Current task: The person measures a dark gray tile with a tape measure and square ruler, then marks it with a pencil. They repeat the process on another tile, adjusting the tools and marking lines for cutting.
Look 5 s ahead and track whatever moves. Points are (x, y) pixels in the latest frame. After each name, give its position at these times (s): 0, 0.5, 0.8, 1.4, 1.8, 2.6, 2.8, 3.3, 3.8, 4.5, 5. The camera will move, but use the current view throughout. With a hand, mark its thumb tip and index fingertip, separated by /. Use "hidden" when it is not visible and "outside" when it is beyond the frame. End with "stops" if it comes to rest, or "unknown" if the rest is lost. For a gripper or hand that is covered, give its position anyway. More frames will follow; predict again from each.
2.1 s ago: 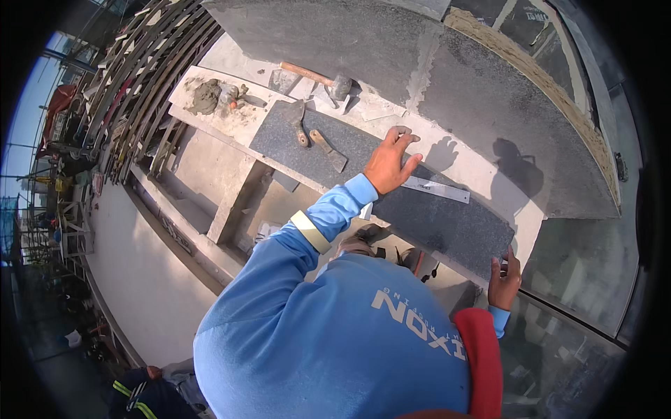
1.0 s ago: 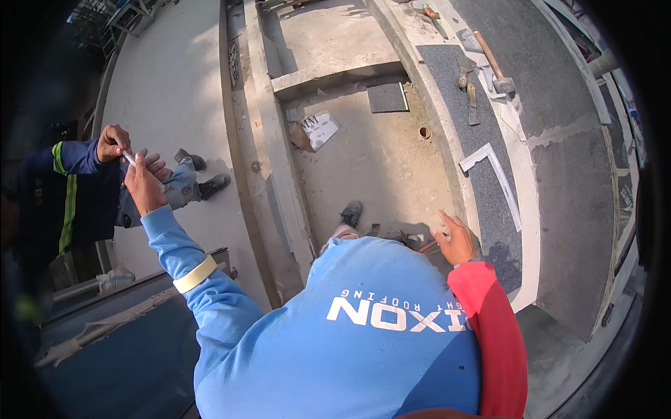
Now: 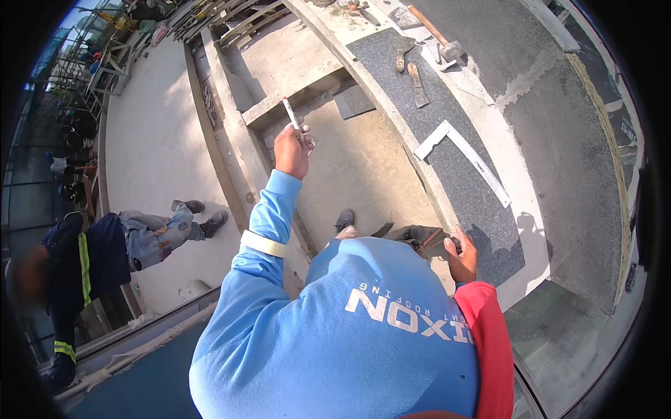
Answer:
silver L-shaped square ruler: (461, 145) (461, 145) (461, 145) (461, 145) (466, 148) (464, 156) (468, 171) (479, 195) (488, 187) stops
white marker with red cap: (292, 116) (129, 225) hidden hidden hidden hidden hidden hidden hidden hidden hidden
left hand: (298, 129)/(301, 121) (135, 227)/(136, 222) (127, 230)/(127, 227) (287, 139)/(295, 140) (418, 157)/(416, 142) (430, 134)/(426, 120) (443, 137)/(447, 123) (462, 158)/(470, 147) (422, 173)/(423, 157) (375, 83)/(375, 77) (411, 82)/(411, 73)
right hand: (447, 242)/(455, 226) (335, 121)/(332, 112) (263, 142)/(270, 141) (374, 226)/(388, 219) (411, 244)/(424, 235) (500, 251)/(507, 247) (471, 252)/(477, 250) (461, 287)/(466, 287) (474, 285)/(482, 278) (398, 239)/(391, 245) (595, 287)/(595, 296)

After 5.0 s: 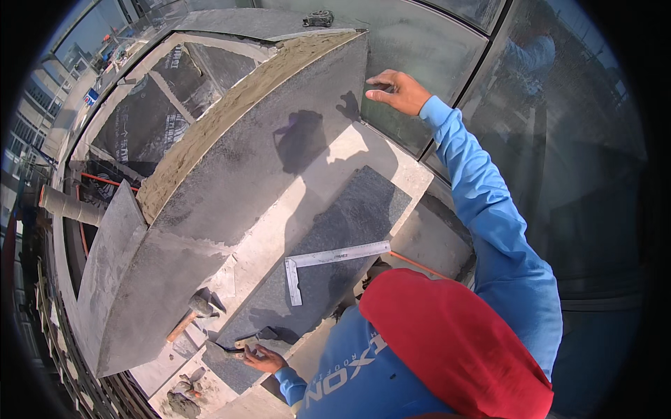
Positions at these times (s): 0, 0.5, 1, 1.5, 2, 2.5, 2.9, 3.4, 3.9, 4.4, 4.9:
black tape measure with green blade: (319, 19) (305, 24) (350, 136) (350, 246) (345, 267) (277, 296) (207, 256) (208, 243) (183, 246) (152, 300) (157, 288)
left hand: (254, 346)/(244, 346) (289, 349)/(275, 352) (304, 174)/(296, 169) (333, 234)/(341, 232) (353, 261)/(349, 255) (245, 309)/(242, 314) (175, 262)/(176, 265) (180, 254)/(182, 257) (162, 250)/(162, 259) (136, 269)/(135, 276) (135, 260)/(133, 266)
right hand: (367, 95)/(369, 81) (300, 29)/(302, 16) (355, 122)/(330, 110) (356, 229)/(346, 217) (352, 257)/(345, 252) (417, 68)/(414, 67) (368, 34)/(365, 32) (368, 35)/(365, 34) (371, 36)/(368, 36) (384, 30)/(380, 30) (386, 27)/(382, 27)

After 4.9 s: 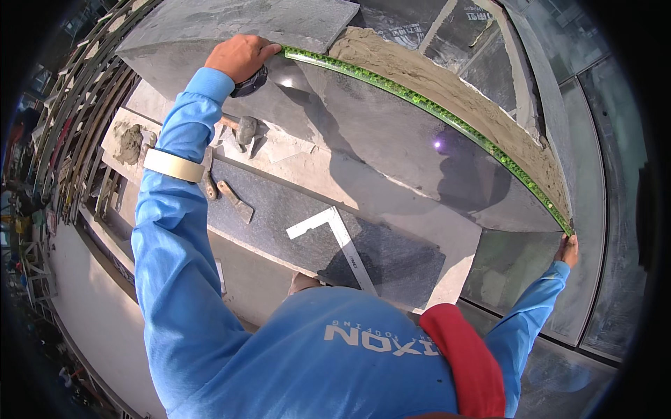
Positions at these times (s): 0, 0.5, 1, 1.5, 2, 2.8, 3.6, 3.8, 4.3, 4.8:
black tape measure with green blade: (250, 81) (257, 98) (317, 308) (237, 299) (222, 290) (179, 239) (180, 240) (171, 238) (193, 266) (183, 265)
left hand: (276, 47)/(266, 47) (272, 79)/(263, 76) (323, 290)/(322, 284) (229, 278)/(239, 283) (216, 259)/(223, 268) (174, 217)/(177, 222) (177, 219)/(180, 224) (163, 216)/(170, 223) (183, 241)/(190, 249) (174, 238)/(188, 241)

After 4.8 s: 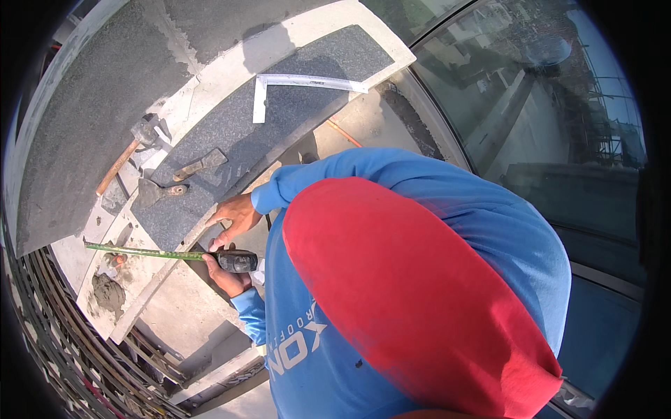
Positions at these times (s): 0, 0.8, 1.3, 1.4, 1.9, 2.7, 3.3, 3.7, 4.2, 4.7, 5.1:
silver L-shaped square ruler: (296, 80) (296, 80) (287, 96) (279, 102) (254, 61) (249, 59) stops
black tape measure with green blade: (237, 261) (284, 180) (365, 116) (374, 117) (395, 108) (377, 91) (321, 137) (328, 131) (312, 130) (253, 173) (253, 183)
narrow putty knife with wooden handle: (199, 164) (199, 164) (199, 164) (199, 164) (196, 168) (191, 174) (201, 176) (192, 186) stops
left hand: (202, 254)/(214, 240) (220, 165)/(228, 165) (246, 125)/(226, 122) (241, 127)/(222, 126) (227, 101)/(213, 111) (213, 144)/(193, 158) (192, 170)/(173, 188) (188, 170)/(166, 176) (312, 113)/(312, 111) (245, 169)/(244, 179) (245, 176)/(244, 187)
right hand: (219, 242)/(214, 223) (260, 177)/(261, 179) (347, 98)/(344, 107) (356, 99)/(353, 107) (379, 94)/(375, 101) (355, 85)/(360, 90) (316, 130)/(317, 137) (322, 113)/(317, 118) (329, 88)/(327, 92) (347, 101)/(349, 104) (343, 104)/(344, 108)

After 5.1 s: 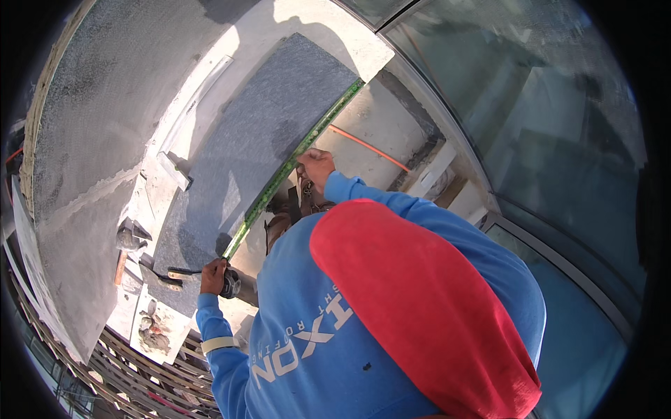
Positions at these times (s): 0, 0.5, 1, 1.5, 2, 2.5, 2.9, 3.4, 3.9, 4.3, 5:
black tape measure with green blade: (230, 283) (231, 281) (235, 279) (230, 284) (242, 290) (230, 286) (228, 280) (220, 288) (220, 279) stops
thin pointed tile sliver: hidden (180, 272) (180, 272) (180, 272) (175, 272) (231, 266) (240, 284) (229, 289) (222, 293) (222, 300) (221, 303)
left hand: (224, 261)/(226, 266) (228, 259)/(231, 263) (232, 258)/(235, 262) (226, 261)/(230, 265) (235, 279)/(237, 278) (217, 268)/(216, 269) (218, 263)/(215, 263) (208, 272)/(205, 273) (212, 267)/(206, 265) stops
right hand: (298, 156)/(300, 163) (301, 155)/(303, 160) (304, 153)/(305, 157) (288, 160)/(291, 151) (177, 267)/(179, 247) (251, 258)/(247, 243) (267, 286)/(248, 270) (257, 289)/(236, 274) (247, 292)/(227, 278) (242, 296)/(226, 280) (236, 296)/(222, 280)

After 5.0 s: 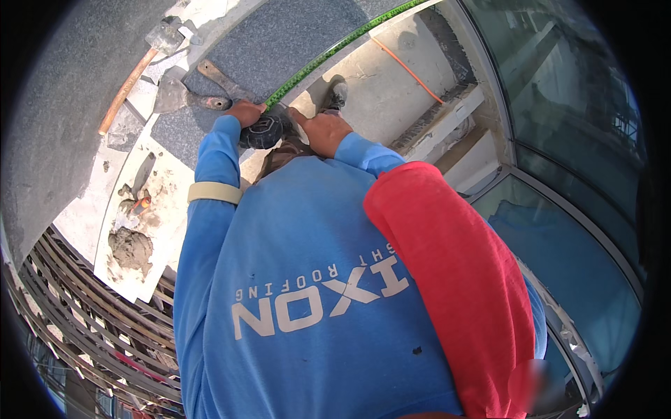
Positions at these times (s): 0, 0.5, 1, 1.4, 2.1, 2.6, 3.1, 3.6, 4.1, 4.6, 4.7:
black tape measure with green blade: (263, 131) (263, 130) (264, 131) (263, 131) (267, 131) (268, 133) (258, 152) (270, 156) (325, 114) (337, 158) (327, 160)
thin pointed tile sliver: (297, 125) (297, 125) (297, 125) (296, 125) (289, 109) (299, 112) (362, 96) (457, 61) outside (314, 18) outside
left hand: (267, 105)/(250, 112) (265, 104)/(252, 113) (265, 105)/(251, 114) (265, 105)/(250, 114) (268, 105)/(253, 114) (270, 106)/(254, 114) (272, 116)/(269, 132) (290, 124)/(285, 139) (327, 101)/(328, 113) (294, 164)/(284, 159) (284, 164)/(274, 163)
right hand: (309, 133)/(293, 108) (310, 133)/(294, 108) (310, 131)/(292, 108) (309, 131)/(292, 108) (304, 124)/(289, 106) (320, 135)/(301, 109) (359, 115)/(365, 91) (462, 31)/(458, 31) (358, 0)/outside (328, 37)/(317, 25) (310, 8)/outside

